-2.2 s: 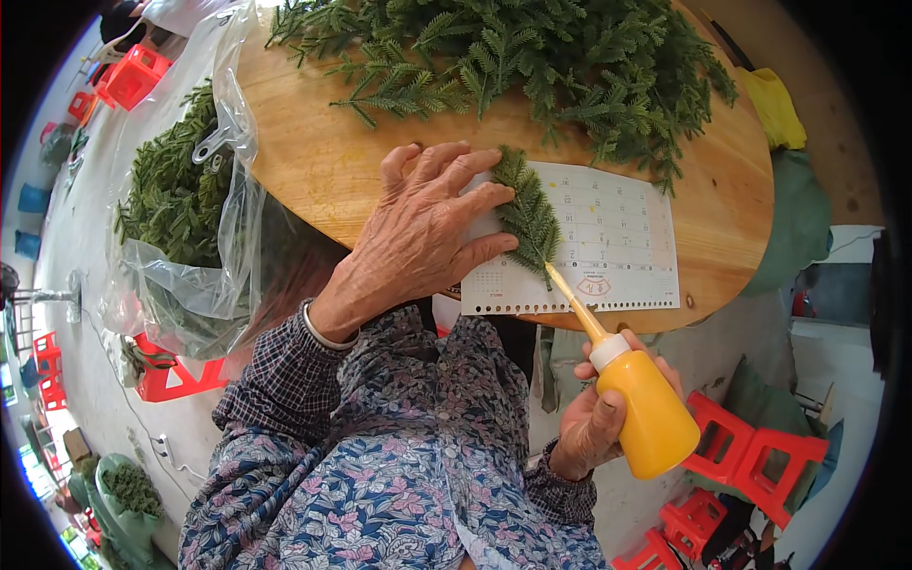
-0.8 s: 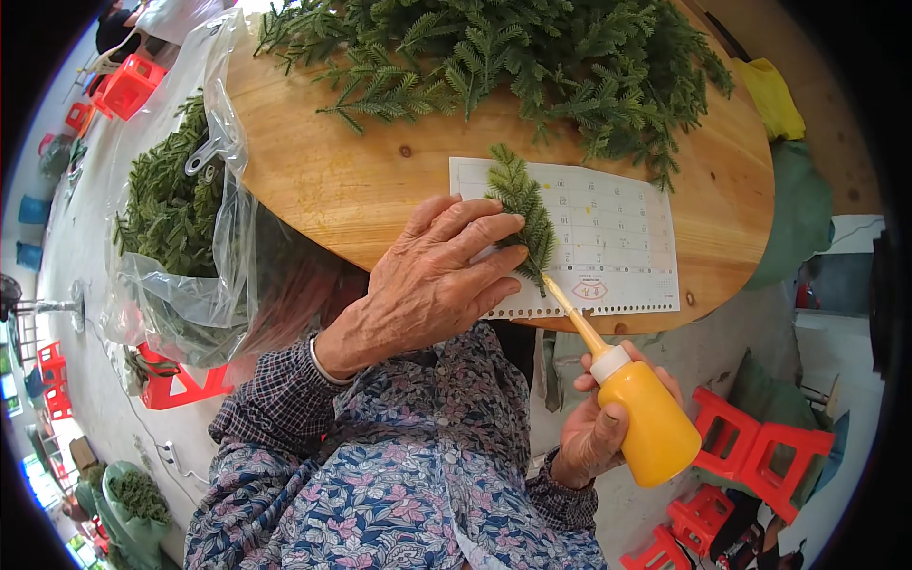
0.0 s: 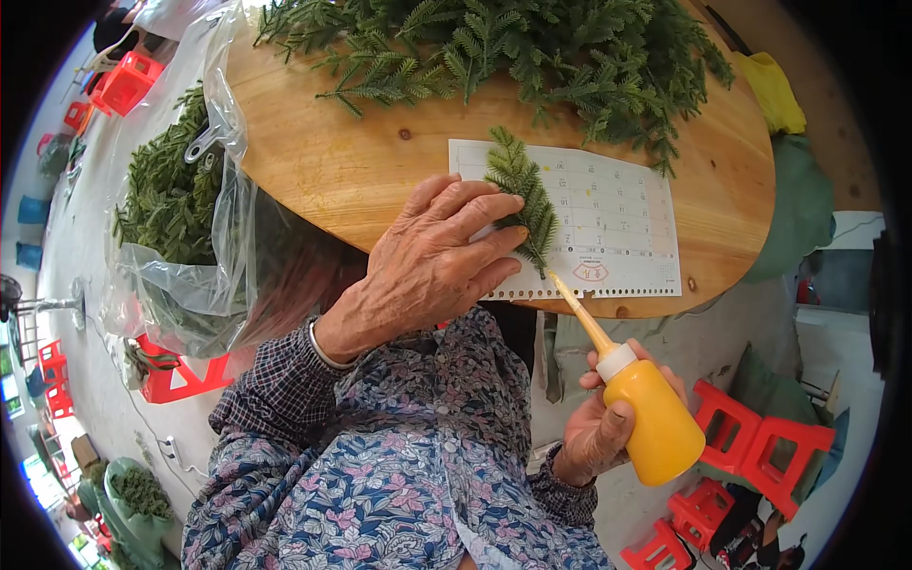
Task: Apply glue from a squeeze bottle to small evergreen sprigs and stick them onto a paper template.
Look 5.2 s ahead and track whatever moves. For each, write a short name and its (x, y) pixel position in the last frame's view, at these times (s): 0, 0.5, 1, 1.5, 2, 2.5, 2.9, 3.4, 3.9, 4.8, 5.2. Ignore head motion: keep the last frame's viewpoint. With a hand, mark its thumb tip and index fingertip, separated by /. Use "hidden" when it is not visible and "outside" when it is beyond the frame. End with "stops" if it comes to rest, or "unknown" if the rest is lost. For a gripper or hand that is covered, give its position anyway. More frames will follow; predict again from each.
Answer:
yellow glue squeeze bottle: (647, 413) (647, 417) (670, 341) (690, 307) (692, 300) (690, 298) (689, 301) (655, 304) (614, 362) (662, 316) (661, 316)
small evergreen sprig: (523, 198) (524, 199) (501, 180) (182, 94) hidden hidden hidden hidden hidden hidden hidden
small evergreen sprig: hidden hidden hidden hidden (381, 83) (381, 83) (384, 99) (477, 182) (489, 270) (522, 213) (520, 229)
left hand: (506, 265)/(514, 239) (506, 264)/(515, 238) (491, 227)/(502, 218) (183, 144)/(182, 121) (286, 111)/(287, 97) (350, 73)/(349, 56) (340, 126)/(341, 111) (397, 241)/(408, 228) (454, 293)/(452, 280) (482, 243)/(505, 227) (495, 275)/(519, 250)
right hand: (625, 406)/(662, 365) (629, 409)/(663, 369) (666, 331)/(663, 295) (695, 305)/(674, 265) (701, 291)/(682, 261) (686, 286)/(682, 261) (689, 285)/(679, 261) (634, 286)/(651, 263) (589, 339)/(635, 322) (660, 306)/(673, 271) (654, 302)/(675, 275)

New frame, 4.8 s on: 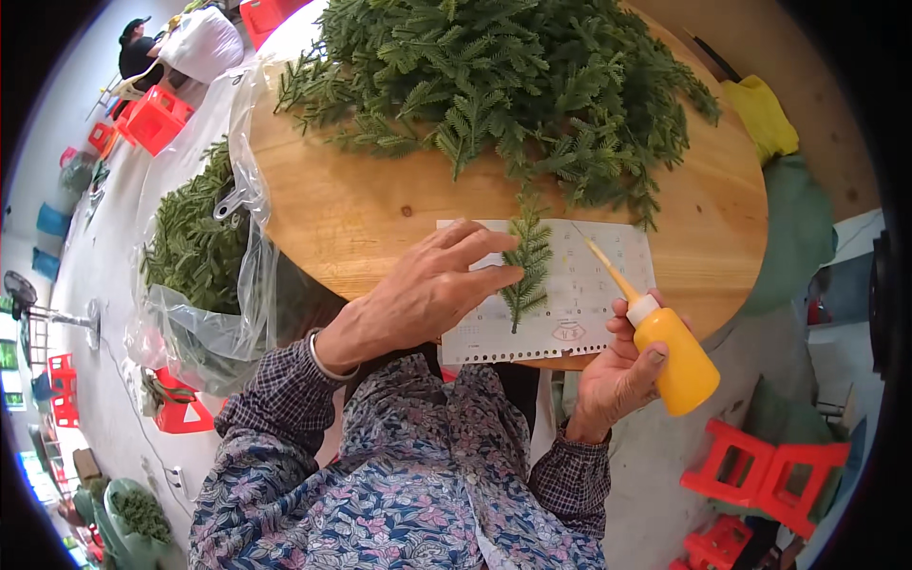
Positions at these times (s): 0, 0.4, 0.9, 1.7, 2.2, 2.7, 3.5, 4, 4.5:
yellow glue squeeze bottle: (671, 356) (669, 357) (675, 372) (646, 355) (648, 361) (647, 363) (650, 381) (647, 369) (647, 383)
small evergreen sprig: (527, 261) (527, 277) (534, 282) (533, 279) (533, 277) (531, 275) (527, 272) stops
left hand: (490, 291)/(511, 275) (503, 323)/(526, 297) (502, 316)/(504, 258) unknown
right hand: (667, 348)/(682, 309) (661, 343)/(684, 314) (664, 367)/(687, 320) (617, 338)/(653, 302) (618, 344)/(654, 307) (616, 347)/(652, 310) (622, 365)/(658, 324) (615, 351)/(654, 312) (620, 369)/(656, 327)

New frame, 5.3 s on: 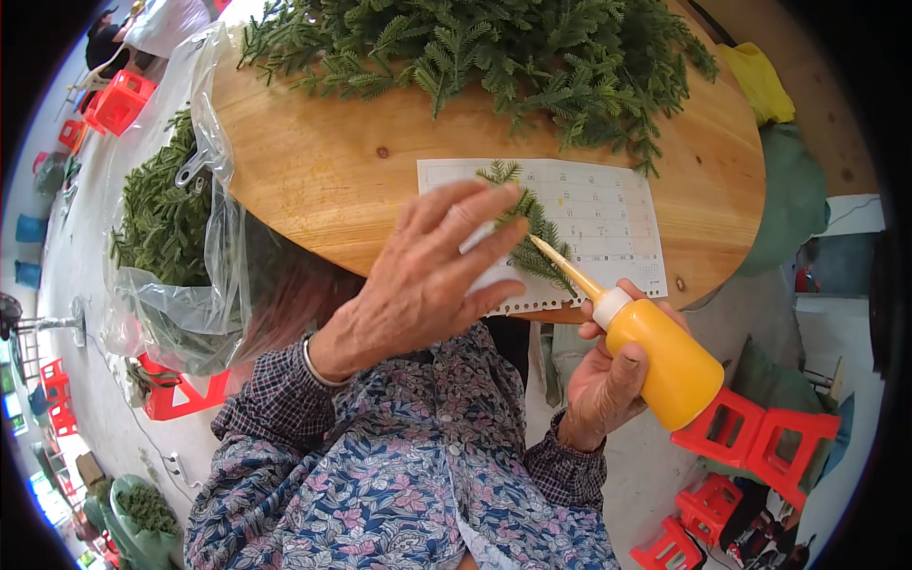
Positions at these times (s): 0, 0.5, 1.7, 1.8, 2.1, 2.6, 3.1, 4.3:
yellow glue squeeze bottle: (658, 359) (659, 365) (673, 400) (673, 401) (676, 408) (678, 420) (671, 424) (671, 438)
left hand: (513, 280)/(514, 225) (512, 293)/(516, 250) (520, 295)/(526, 256) unknown
right hand: (636, 346)/(664, 300) (633, 356)/(666, 309) (658, 396)/(685, 349) (659, 396)/(684, 351) (664, 404)/(688, 358) (670, 416)/(690, 370) (663, 423)/(684, 378) (668, 439)/(684, 394)

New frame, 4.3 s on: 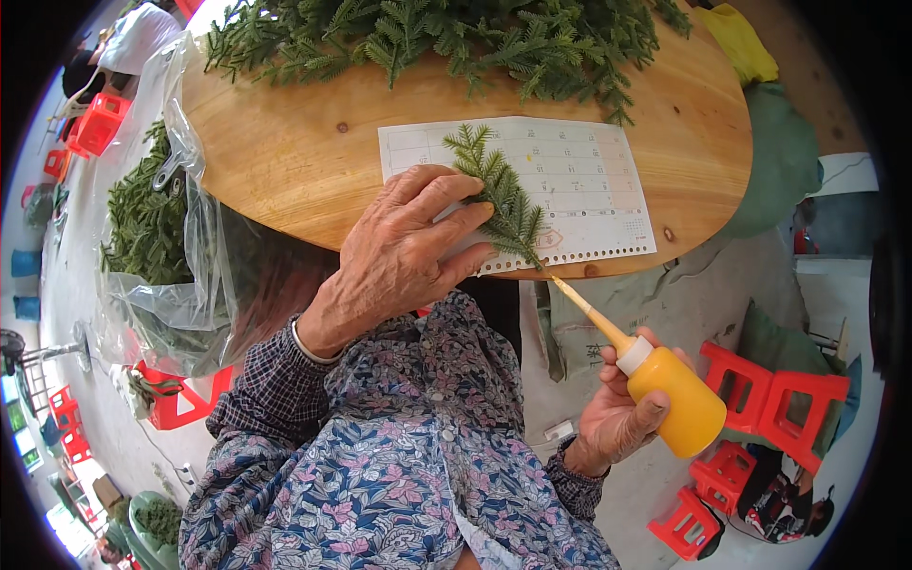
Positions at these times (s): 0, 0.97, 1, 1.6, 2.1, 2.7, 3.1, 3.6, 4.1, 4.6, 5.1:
yellow glue squeeze bottle: (671, 398) (669, 238) (665, 227) (674, 225) (663, 231) (661, 236) (654, 235) (654, 237) (664, 239) stops
small evergreen sprig: (499, 192) (468, 182) (468, 182) (454, 158) (134, 106) hidden hidden hidden hidden hidden hidden
small evergreen sprig: hidden hidden hidden hidden hidden hidden (403, 48) (362, 35) (472, 157) (468, 166) (485, 186)
left hand: (479, 249)/(484, 215) (424, 175)/(414, 144) (427, 180)/(416, 144) (421, 163)/(442, 148) (153, 121)/(153, 108) (394, 85)/(377, 97) (405, 82)/(373, 97) (349, 84)/(332, 109) (465, 223)/(437, 230) (462, 253)/(462, 229) (476, 236)/(473, 186)
right hand: (666, 397)/(682, 349) (672, 217)/(636, 183) (674, 215)/(638, 181) (681, 204)/(649, 175) (668, 214)/(639, 185) (658, 221)/(648, 193) (649, 219)/(645, 191) (649, 218)/(641, 191) (659, 221)/(652, 194) (664, 227)/(651, 195) (664, 228)/(653, 195)

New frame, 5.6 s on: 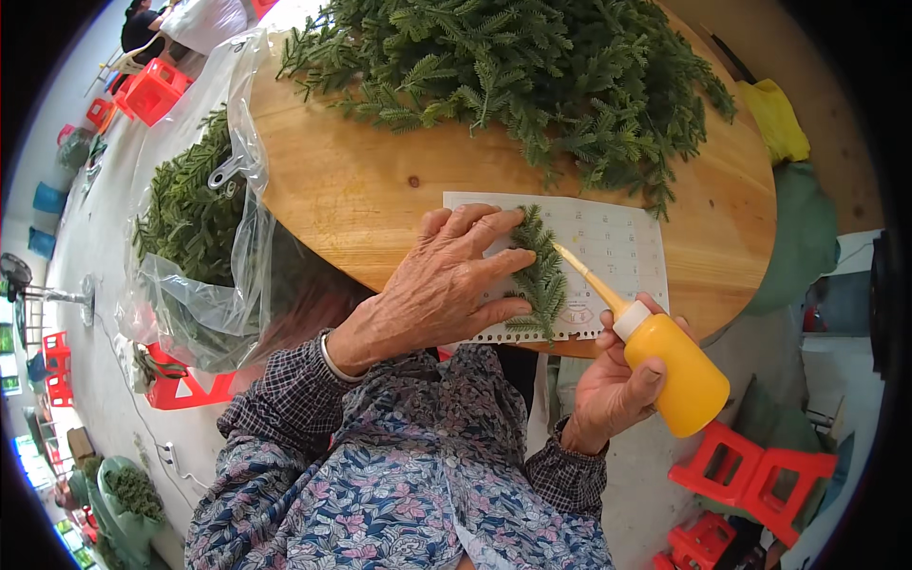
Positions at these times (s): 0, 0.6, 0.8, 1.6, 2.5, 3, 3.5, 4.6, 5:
yellow glue squeeze bottle: (671, 369) (669, 360) (668, 358) (673, 374) (679, 386) (678, 397) (677, 411) (672, 436) (672, 448)

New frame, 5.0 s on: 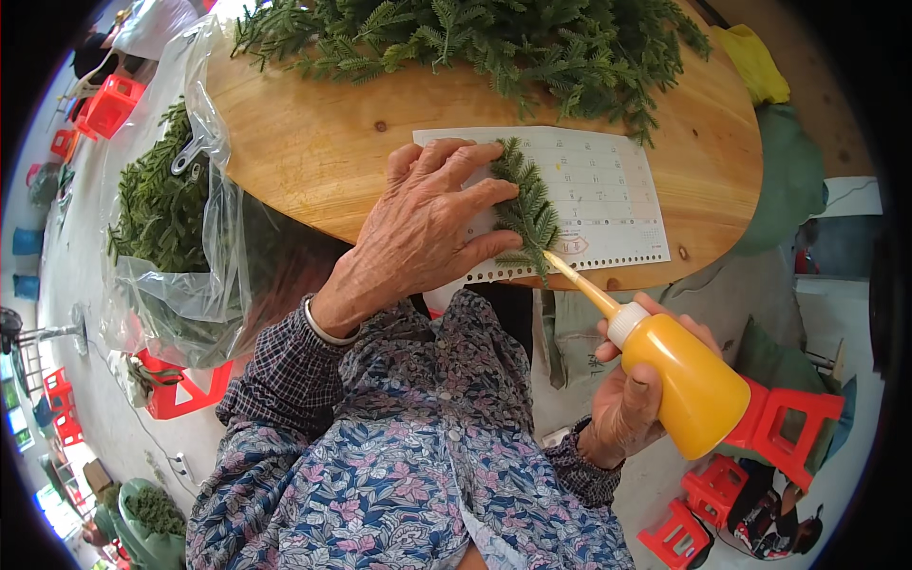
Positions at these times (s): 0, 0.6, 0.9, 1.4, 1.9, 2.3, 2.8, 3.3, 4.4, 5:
yellow glue squeeze bottle: (680, 380) (675, 392) (674, 398) (672, 402) (674, 408) (674, 408) (717, 331) (694, 263) (686, 272) (681, 281)
white calendar paper sheet: (539, 204) (539, 204) (539, 204) (539, 204) (539, 204) (539, 204) (539, 204) (536, 174) (546, 197) (546, 197)
left hand: (508, 245)/(503, 199) (504, 243)/(504, 195) (500, 242)/(502, 194) (498, 240)/(499, 193) (502, 243)/(497, 196) (506, 237)/(502, 194) (486, 173)/(482, 176) (500, 239)/(529, 189) (328, 93)/(328, 86) (429, 88)/(397, 112)
right hand: (644, 366)/(684, 312) (645, 384)/(683, 327) (644, 391)/(685, 335) (641, 395)/(686, 345) (650, 404)/(686, 353) (656, 407)/(686, 358) (736, 322)/(711, 284) (702, 251)/(673, 218) (688, 258)/(671, 231) (676, 267)/(671, 239)

